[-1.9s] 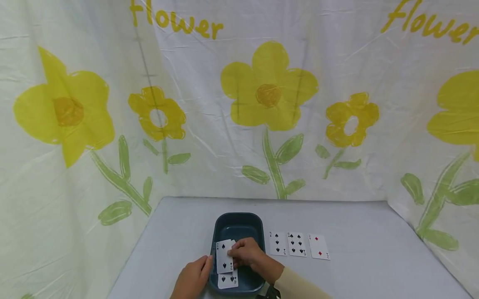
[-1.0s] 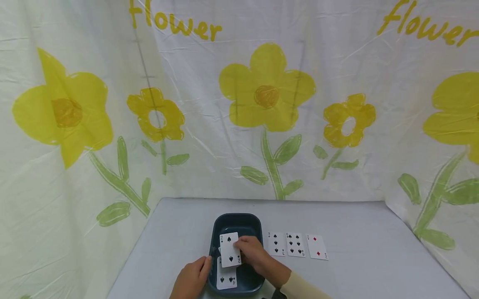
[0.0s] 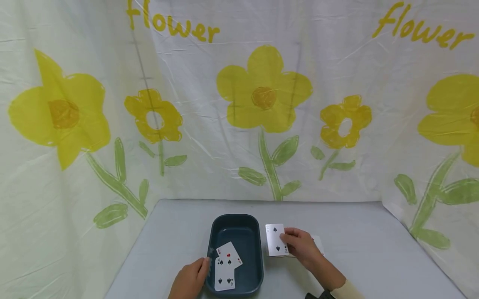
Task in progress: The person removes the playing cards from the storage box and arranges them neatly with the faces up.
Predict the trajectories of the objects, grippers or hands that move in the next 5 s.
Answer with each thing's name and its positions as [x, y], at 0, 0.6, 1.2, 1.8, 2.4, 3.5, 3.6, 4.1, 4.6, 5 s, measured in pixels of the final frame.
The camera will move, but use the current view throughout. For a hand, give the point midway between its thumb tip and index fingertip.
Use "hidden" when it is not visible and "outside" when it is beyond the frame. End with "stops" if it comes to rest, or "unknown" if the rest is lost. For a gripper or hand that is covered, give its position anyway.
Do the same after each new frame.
two of spades playing card: [277, 239] [324, 244] [340, 248] stops
right hand: [278, 234] [326, 237] [342, 242] [349, 242] [327, 234] [237, 243] [235, 244] [230, 243] [228, 245] [226, 247]

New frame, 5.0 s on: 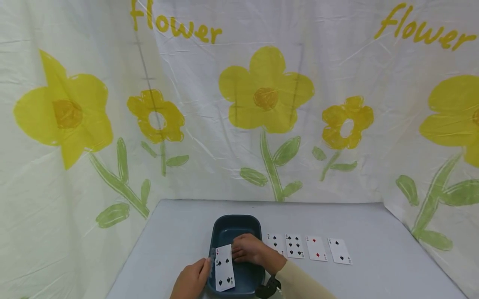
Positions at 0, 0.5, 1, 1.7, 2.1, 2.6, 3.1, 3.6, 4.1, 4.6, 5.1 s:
ace of hearts playing card: [224, 253] [222, 253] [223, 254] [225, 250] [234, 238] [257, 235] [275, 245] [279, 271] [281, 278] [279, 285] [279, 285]
right hand: [228, 247] [225, 251] [225, 253] [227, 241] [238, 229] [260, 226] [278, 237] [282, 260] [283, 266] [287, 262] [273, 250]

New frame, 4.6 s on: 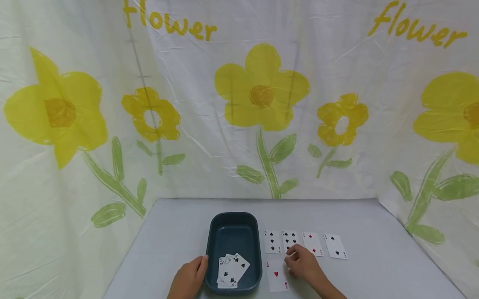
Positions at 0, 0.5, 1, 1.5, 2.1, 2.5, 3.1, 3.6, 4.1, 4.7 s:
four of spades playing card: [234, 269] [234, 269] [234, 269] [229, 274] [224, 271] [221, 267] [218, 267] [219, 266] [220, 269] [217, 274]
right hand: [284, 258] [269, 247] [242, 251] [236, 258] [232, 255] [231, 252] [227, 254] [232, 250] [226, 255] [229, 258]

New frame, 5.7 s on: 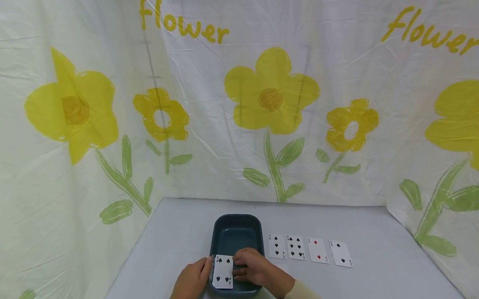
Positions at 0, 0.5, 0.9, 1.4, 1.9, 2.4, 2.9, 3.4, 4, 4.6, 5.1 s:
four of spades playing card: [223, 272] [223, 270] [222, 267] [223, 262] [226, 259] [239, 253] [263, 253] [295, 264] [303, 275] stops
right hand: [231, 258] [227, 261] [221, 266] [224, 268] [227, 263] [240, 253] [264, 254] [296, 266] [303, 274] [308, 275] [307, 276]

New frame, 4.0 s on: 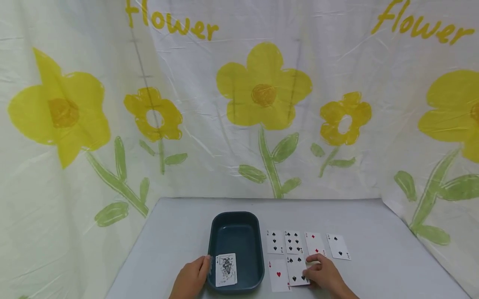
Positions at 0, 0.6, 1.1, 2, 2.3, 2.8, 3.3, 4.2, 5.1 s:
right hand: [301, 269] [306, 269] [305, 270] [287, 250] [267, 241] [239, 254] [232, 254] [230, 250] [224, 261]

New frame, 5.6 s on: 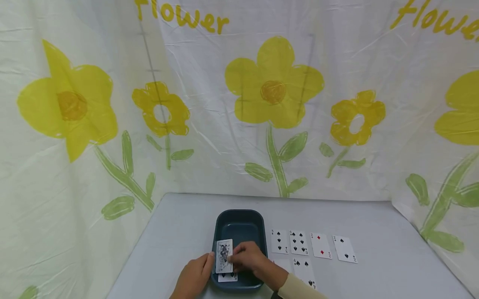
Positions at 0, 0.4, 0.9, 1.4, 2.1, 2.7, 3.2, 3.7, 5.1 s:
joker playing card: [225, 256] [225, 253] [232, 250] [248, 251] [280, 254] [318, 266] [329, 276] [328, 275] hidden
right hand: [227, 259] [228, 256] [235, 253] [251, 252] [282, 257] [319, 267] [332, 277] [334, 276] [280, 243]

